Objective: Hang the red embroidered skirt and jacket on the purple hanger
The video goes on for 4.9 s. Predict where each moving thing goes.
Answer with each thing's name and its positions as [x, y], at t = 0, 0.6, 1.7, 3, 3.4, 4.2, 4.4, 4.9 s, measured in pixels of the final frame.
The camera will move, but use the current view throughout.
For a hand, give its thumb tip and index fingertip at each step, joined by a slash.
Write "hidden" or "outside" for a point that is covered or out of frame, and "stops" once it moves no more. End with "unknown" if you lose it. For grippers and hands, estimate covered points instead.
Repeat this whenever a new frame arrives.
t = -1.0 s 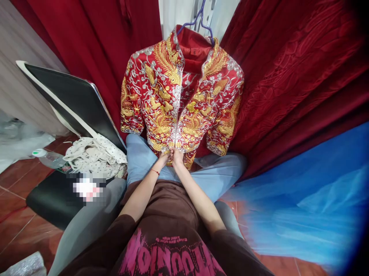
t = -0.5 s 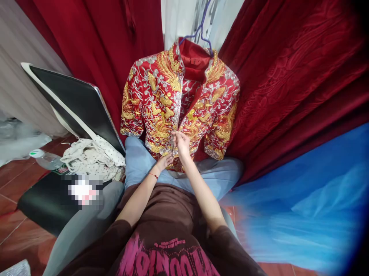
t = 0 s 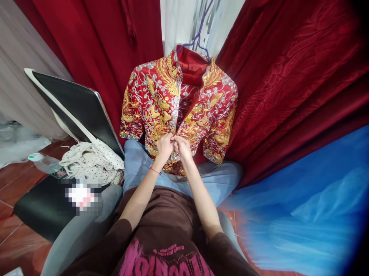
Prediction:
purple hanger: [196, 41] [196, 41] [196, 41] [196, 41] [196, 41] [204, 31] [200, 31] [198, 33]
left hand: [172, 138]/[173, 140] [173, 138]/[174, 139] [177, 139]/[177, 142] [183, 69]/[182, 55] [181, 50]/[179, 49] [210, 47]/[211, 54] [207, 46]/[211, 53] [183, 60]/[190, 55]
right hand: [174, 133]/[172, 139] [172, 133]/[171, 139] [186, 77]/[180, 89] [199, 79]/[205, 61] [207, 69]/[205, 67] [209, 62]/[210, 55] [215, 57]/[214, 55] [210, 65]/[208, 57]

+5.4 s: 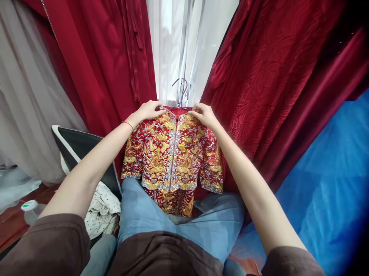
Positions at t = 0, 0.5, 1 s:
left hand: [165, 110]/[161, 110] [162, 114]/[154, 117] [150, 130]/[142, 128]
right hand: [188, 109]/[191, 112] [196, 122]/[202, 125] [198, 132]/[209, 134]

